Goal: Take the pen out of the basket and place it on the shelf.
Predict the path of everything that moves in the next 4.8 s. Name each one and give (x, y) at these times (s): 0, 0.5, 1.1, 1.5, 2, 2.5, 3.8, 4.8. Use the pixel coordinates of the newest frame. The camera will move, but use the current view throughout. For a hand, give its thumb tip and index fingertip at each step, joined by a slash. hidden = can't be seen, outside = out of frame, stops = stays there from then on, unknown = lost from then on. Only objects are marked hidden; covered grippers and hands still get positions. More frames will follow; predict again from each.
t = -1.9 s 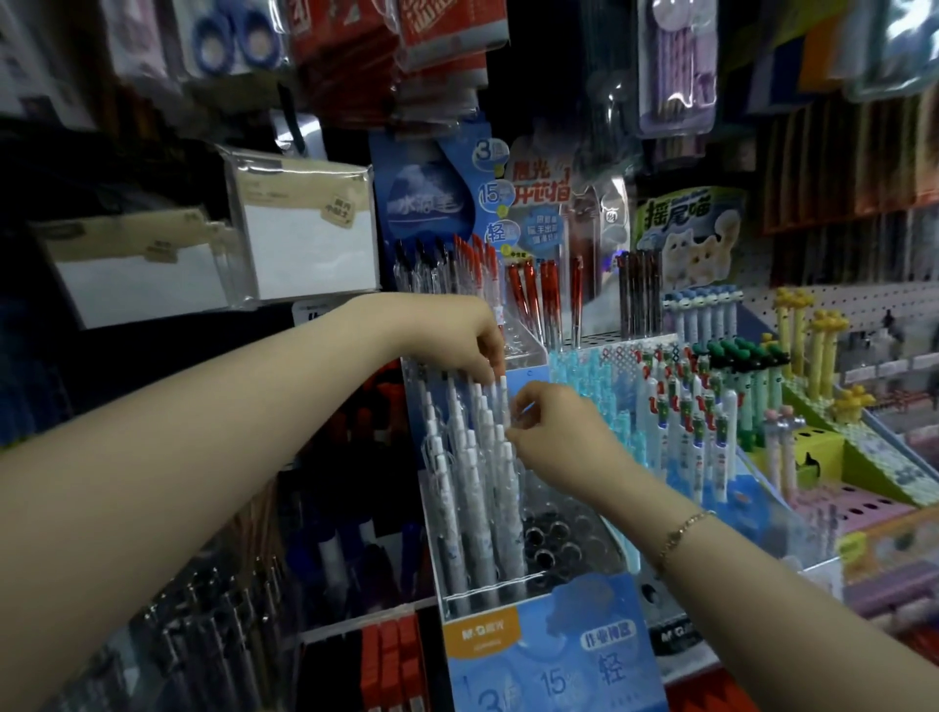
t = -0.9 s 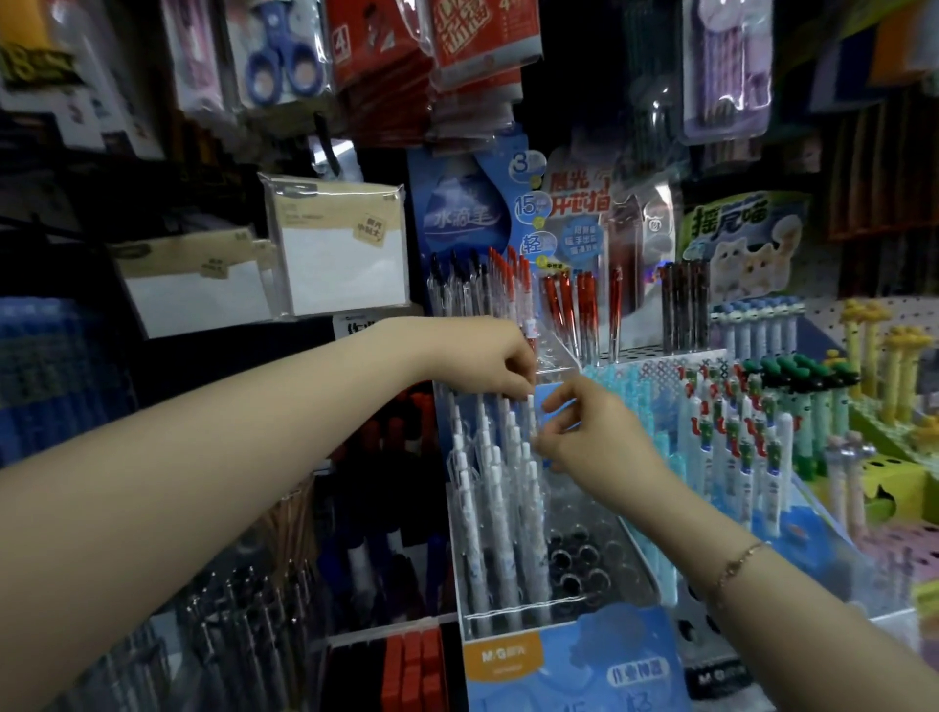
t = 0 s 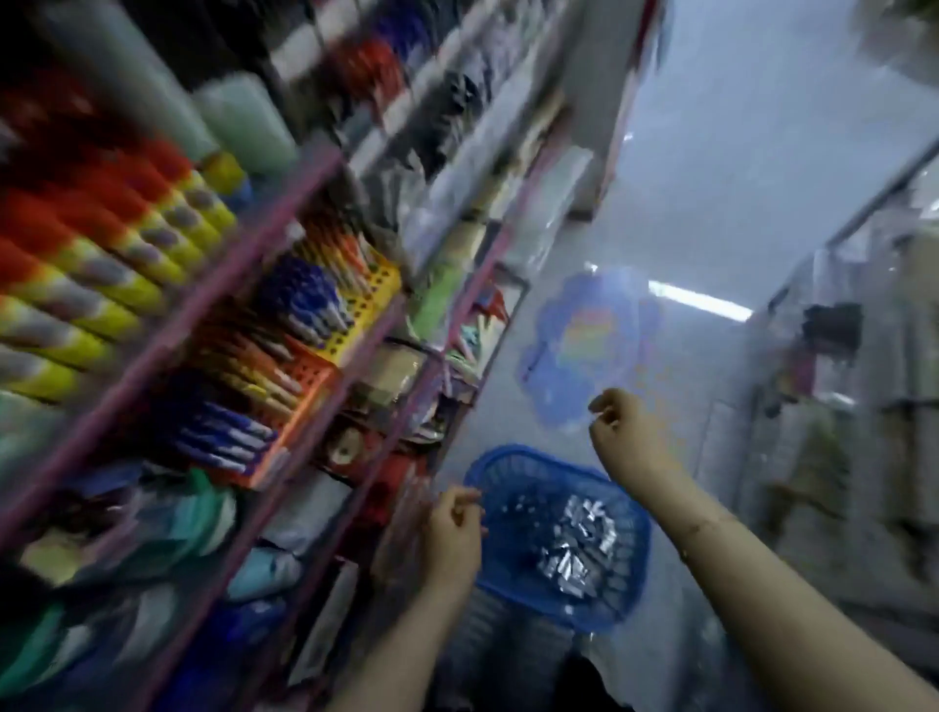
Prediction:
bunch of blue pens: hidden (519, 503) (520, 498) (520, 498) (521, 501) (530, 546) (520, 531) hidden
bunch of blue pens: hidden (541, 504) (534, 509) (535, 506) (564, 508) (581, 518) (569, 527) hidden
left hand: (471, 510)/(485, 505) (506, 526)/(502, 506) (524, 510)/(506, 482) (520, 513)/(511, 491) (511, 513)/(508, 496) (534, 571)/(520, 553) (547, 531)/(552, 541) unknown
right hand: (601, 423)/(591, 416) (538, 513)/(541, 508) (535, 506)/(533, 491) (530, 503)/(531, 496) (568, 521)/(571, 525) (576, 533)/(579, 532) (551, 502)/(546, 515) unknown

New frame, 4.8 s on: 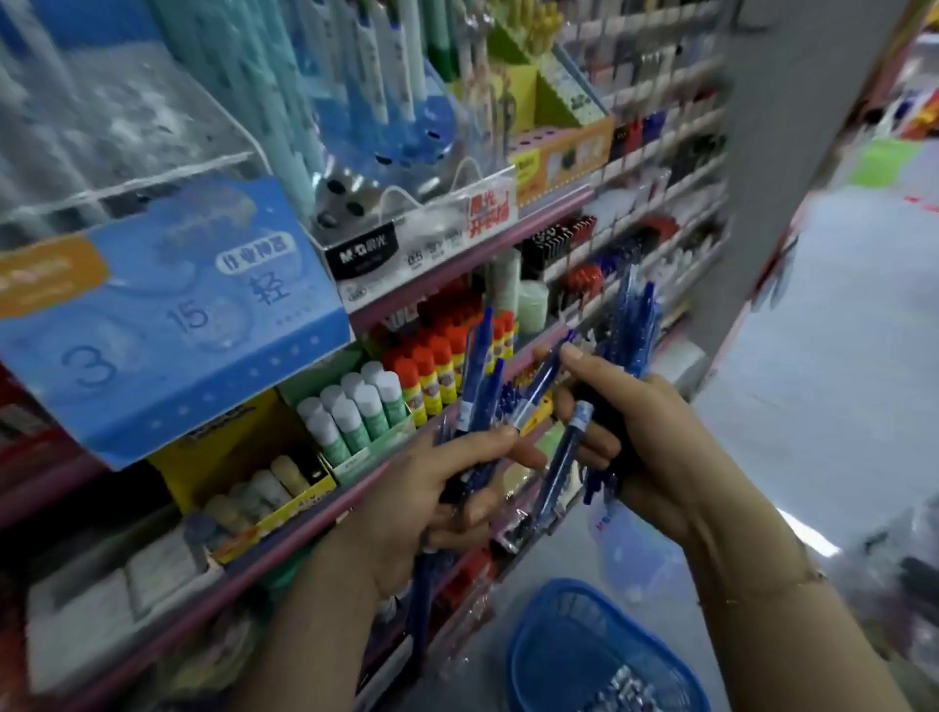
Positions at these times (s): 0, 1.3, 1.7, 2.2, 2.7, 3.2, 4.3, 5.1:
bunch of blue pens: (462, 448) (17, 303) outside outside outside outside outside outside
bunch of blue pens: (624, 374) (297, 68) outside outside outside outside outside outside
blue pen: (565, 455) (208, 174) outside outside outside hidden outside outside
left hand: (519, 435)/(541, 468) (78, 205)/(187, 260) outside outside outside outside outside outside
right hand: (555, 354)/(546, 398) (166, 113)/(140, 113) outside outside outside outside outside outside

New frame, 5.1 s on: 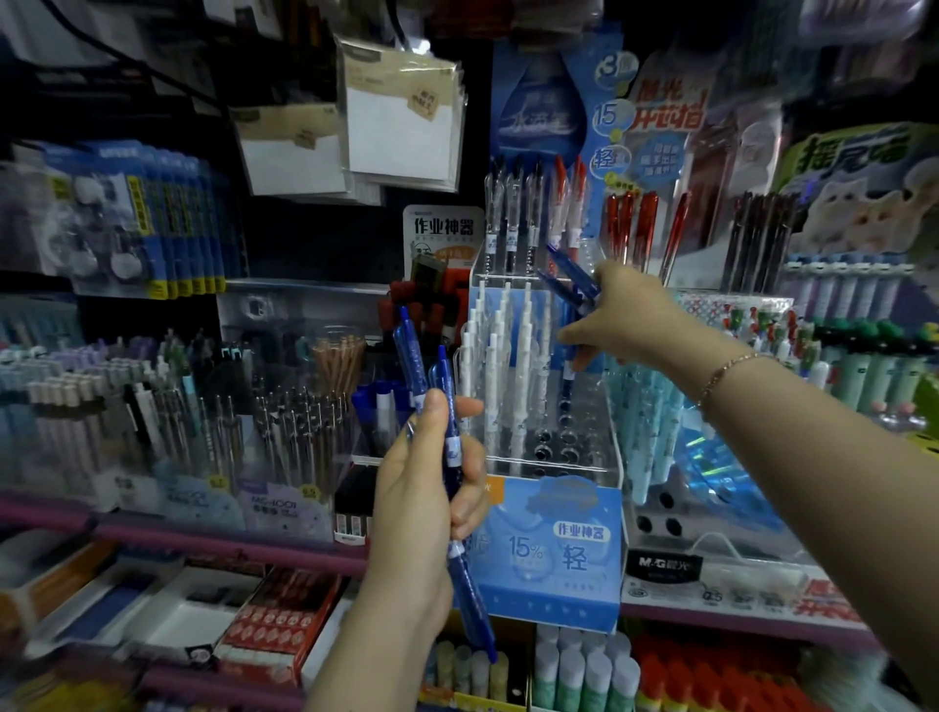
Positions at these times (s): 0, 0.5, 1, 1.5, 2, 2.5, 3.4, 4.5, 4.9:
bunch of blue pens: (440, 455) (473, 456) (418, 499) (436, 476) (417, 467) (446, 475) (519, 521) (444, 475) (429, 445)
bunch of blue pens: (581, 286) (583, 421) (669, 421) (703, 238) (609, 286) (586, 306) (699, 366) (591, 316) (595, 258)
blue pen: hidden (507, 381) (543, 408) (618, 315) (575, 358) (567, 388) (583, 384) hidden hidden
blue pen: hidden hidden hidden hidden hidden hidden (610, 406) (572, 381) (573, 368)
left hand: (437, 394)/(490, 408) (493, 402)/(519, 465) (456, 418)/(468, 454) (469, 416)/(496, 448) (418, 400)/(449, 428) (443, 403)/(489, 435) (572, 472)/(588, 511) (456, 413)/(490, 446) (440, 383)/(472, 416)
right hand: (560, 335)/(580, 303) (509, 402)/(549, 480) (597, 404)/(598, 410) (631, 249)/(640, 267) (565, 328)/(586, 332) (560, 356)/(590, 355) (612, 353)/(606, 368) (558, 365)/(574, 355) (554, 295)/(599, 297)

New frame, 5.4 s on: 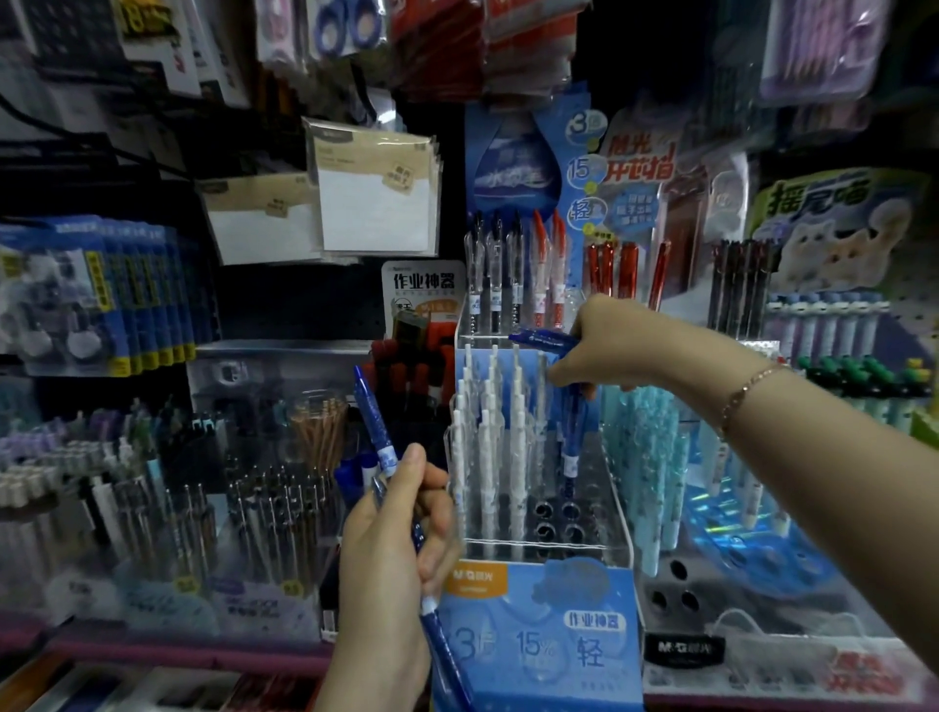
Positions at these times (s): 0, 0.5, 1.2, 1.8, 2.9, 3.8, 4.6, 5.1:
bunch of blue pens: (406, 514) (415, 512) (504, 547) (456, 596) (448, 547) (481, 514) hidden hidden
bunch of blue pens: (555, 345) (546, 343) (572, 380) (689, 316) (590, 401) (609, 516) (624, 314) (607, 347)
blue pen: hidden hidden (515, 438) (597, 392) (574, 460) (579, 463) hidden hidden
blue pen: hidden hidden hidden hidden hidden hidden (600, 462) (581, 473)
left hand: (416, 451)/(450, 481) (426, 448)/(458, 483) (549, 466)/(573, 518) (483, 434)/(531, 456) (400, 425)/(473, 462) (410, 418)/(468, 463) (623, 423)/(611, 414) (607, 438)/(587, 413)
right hand: (546, 372)/(572, 366) (559, 379)/(573, 371) (492, 406)/(516, 432) (613, 341)/(615, 306) (566, 434)/(546, 389) (544, 569)/(553, 547) (585, 371)/(581, 368) (576, 392)/(576, 376)

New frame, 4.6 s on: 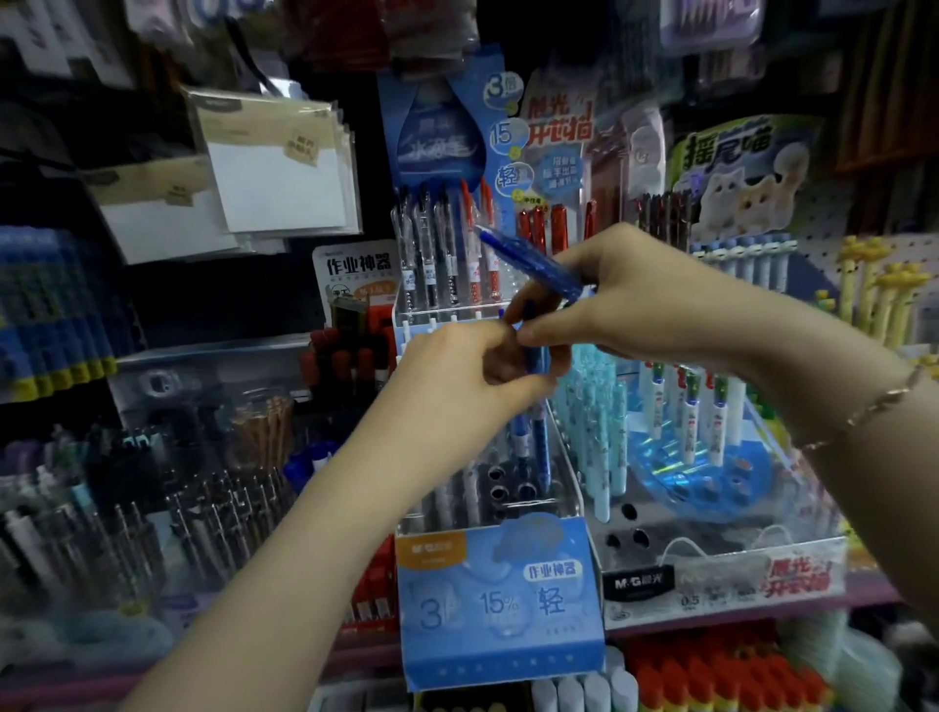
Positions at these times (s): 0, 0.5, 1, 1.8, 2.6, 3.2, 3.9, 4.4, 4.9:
bunch of blue pens: (543, 269) (533, 304) (642, 398) (698, 453) (687, 318) (651, 278) (619, 293) (595, 309) (554, 332)
blue pen: (540, 418) (525, 432) (523, 442) stops
blue pen: hidden hidden hidden (574, 428) (501, 318) (533, 290) (538, 330) (533, 371) (525, 365)
left hand: (555, 377)/(544, 370) (544, 395)/(524, 373) (559, 419)/(527, 349) (513, 394)/(507, 397) (545, 334)/(443, 128) (572, 282)/(544, 255) (562, 304)/(550, 287) (561, 347)/(543, 338) (545, 334)/(535, 322)
right hand: (512, 329)/(509, 327) (509, 352)/(507, 337) (566, 390)/(564, 413) (613, 432)/(596, 446) (644, 246)/(612, 320) (612, 269)/(621, 283) (614, 287)/(619, 283) (594, 302)/(601, 283) (550, 313)/(554, 282)

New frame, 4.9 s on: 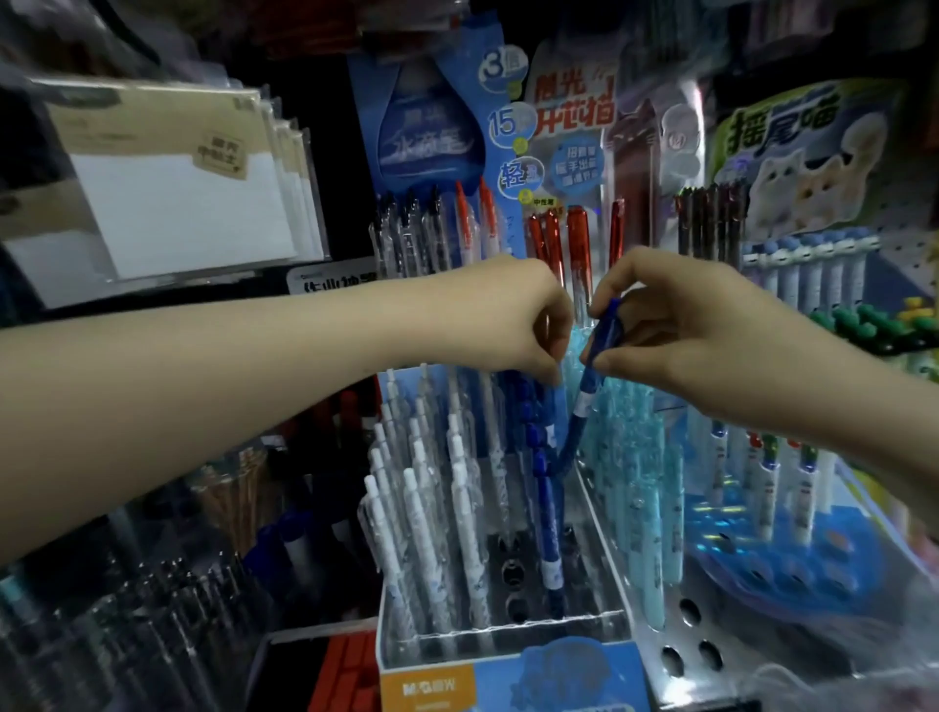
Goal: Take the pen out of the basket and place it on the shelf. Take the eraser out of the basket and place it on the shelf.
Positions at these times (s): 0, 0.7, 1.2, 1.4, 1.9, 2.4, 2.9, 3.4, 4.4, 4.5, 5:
bunch of blue pens: (588, 389) (563, 439) hidden hidden hidden hidden hidden hidden hidden hidden hidden
left hand: (571, 377)/(557, 360) (553, 312)/(568, 319) outside outside outside outside outside outside outside outside outside
right hand: (579, 359)/(585, 318) (550, 410)/(552, 349) outside unknown

